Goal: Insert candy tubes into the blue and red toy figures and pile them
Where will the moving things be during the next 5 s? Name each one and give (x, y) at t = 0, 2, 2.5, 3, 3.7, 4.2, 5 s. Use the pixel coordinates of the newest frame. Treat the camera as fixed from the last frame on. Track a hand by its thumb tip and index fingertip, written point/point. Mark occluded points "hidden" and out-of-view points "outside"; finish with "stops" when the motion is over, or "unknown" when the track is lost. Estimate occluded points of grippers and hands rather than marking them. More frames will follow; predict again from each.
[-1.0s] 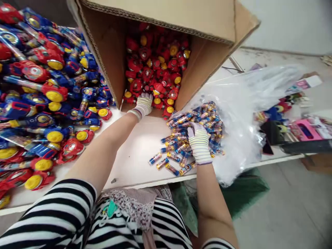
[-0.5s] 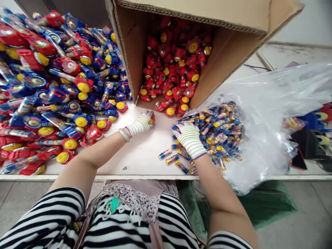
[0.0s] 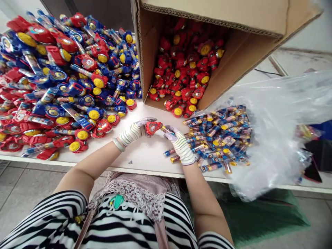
red toy figure: hidden (171, 106) (161, 117) (154, 129) (142, 126) hidden hidden
candy tube with yellow cap: hidden (172, 133) (175, 132) (166, 138) (154, 140) hidden hidden
left hand: (149, 120)/(155, 121) (138, 73)/(137, 67) (164, 117)/(165, 111) (160, 127)/(159, 127) (145, 121)/(144, 119) (170, 112)/(179, 105) (160, 112)/(162, 112)
right hand: (166, 132)/(166, 127) (175, 131)/(176, 127) (170, 133)/(171, 127) (160, 138)/(161, 140) (156, 139)/(150, 145) (196, 129)/(196, 127) (170, 130)/(170, 125)

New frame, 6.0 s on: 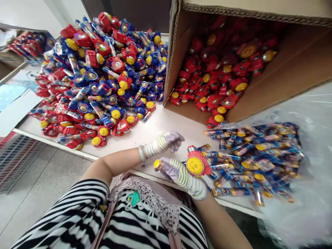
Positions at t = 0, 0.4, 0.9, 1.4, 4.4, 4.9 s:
red toy figure: (197, 163) (189, 145) (197, 139) (183, 130) hidden hidden
candy tube with yellow cap: (161, 166) (191, 163) (202, 152) (196, 152) hidden hidden
left hand: (179, 136)/(182, 142) (188, 144)/(190, 131) (186, 148)/(196, 132) (185, 123)/(188, 124) (219, 36)/(211, 36) unknown
right hand: (161, 166)/(157, 168) (188, 163)/(183, 158) (198, 148)/(195, 146) (193, 150)/(192, 144) (166, 131)/(164, 124) (211, 87)/(215, 81)

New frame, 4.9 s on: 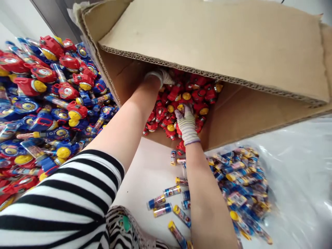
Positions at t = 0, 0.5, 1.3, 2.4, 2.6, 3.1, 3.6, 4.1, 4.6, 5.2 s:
red toy figure: hidden hidden (112, 161) (99, 188) (102, 188) (101, 185) (38, 75) (37, 80) stops
candy tube with yellow cap: hidden hidden (138, 174) (123, 194) (121, 203) (119, 196) (86, 64) (69, 60) stops
red toy figure: hidden hidden hidden hidden hidden hidden (129, 151) (126, 159) (114, 174) (112, 181)
candy tube with yellow cap: hidden hidden hidden hidden hidden hidden hidden (158, 195) (129, 191) (122, 204)
right hand: (177, 110)/(181, 103) (170, 133)/(172, 124) (133, 178)/(136, 170) (114, 195)/(121, 188) (117, 194)/(117, 198) (109, 199)/(118, 198) (166, 188)/(163, 179) (163, 184)/(164, 177) (132, 187)/(138, 172) (123, 191)/(127, 188)

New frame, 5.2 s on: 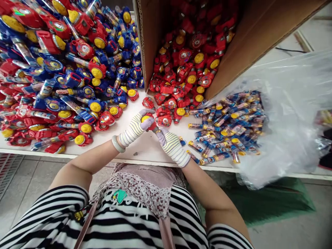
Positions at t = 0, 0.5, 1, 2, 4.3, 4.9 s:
red toy figure: (148, 122) (122, 90) (91, 52) stops
candy tube with yellow cap: (159, 134) (130, 88) (94, 31) stops
red toy figure: (148, 103) (148, 103) (147, 111) (149, 117) hidden hidden
candy tube with yellow cap: hidden (196, 128) (184, 126) (170, 125) hidden hidden
red toy figure: hidden (166, 122) (166, 122) hidden hidden (152, 118)
candy tube with yellow cap: hidden hidden hidden hidden (184, 129) (164, 131)
right hand: (155, 131)/(155, 134) (192, 125)/(191, 119) (181, 126)/(182, 121) (167, 129)/(167, 121) (184, 133)/(182, 127) (162, 130)/(162, 129)

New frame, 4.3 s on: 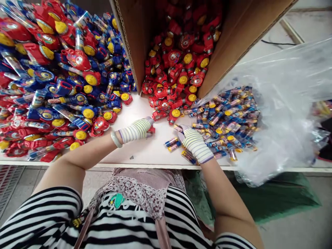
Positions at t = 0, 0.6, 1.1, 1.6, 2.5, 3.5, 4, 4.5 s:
red toy figure: hidden (143, 120) (142, 122) (138, 109) (131, 89) stops
candy tube with yellow cap: (179, 129) (159, 132) (154, 138) (142, 124) (118, 95) stops
red toy figure: hidden hidden hidden (159, 116) (149, 121) (110, 71) (121, 60) (121, 60)
candy tube with yellow cap: hidden hidden hidden hidden (166, 130) (130, 68) (124, 75) (124, 75)
red toy figure: hidden hidden hidden hidden hidden hidden (151, 102) (153, 120)
candy tube with yellow cap: hidden hidden hidden hidden hidden hidden (200, 127) (185, 128)
right hand: (178, 133)/(176, 127) (155, 132)/(156, 131) (149, 132)/(147, 141) (193, 131)/(192, 127) (162, 133)/(163, 126) (168, 122)/(163, 117) (201, 127)/(198, 123) (182, 129)/(181, 122)

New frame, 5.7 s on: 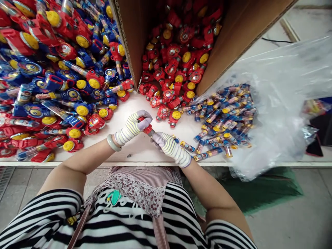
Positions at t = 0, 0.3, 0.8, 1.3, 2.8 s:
red toy figure: (145, 125) (132, 115) (96, 46) hidden hidden
candy tube with yellow cap: (157, 138) (146, 133) (77, 20) hidden hidden
candy tube with yellow cap: hidden hidden (217, 123) (165, 126) hidden
left hand: (152, 118)/(151, 120) (144, 117)/(145, 117) unknown
right hand: (151, 133)/(150, 140) (149, 130)/(142, 133) (216, 124)/(213, 120) (163, 128)/(163, 124) (211, 128)/(206, 122)

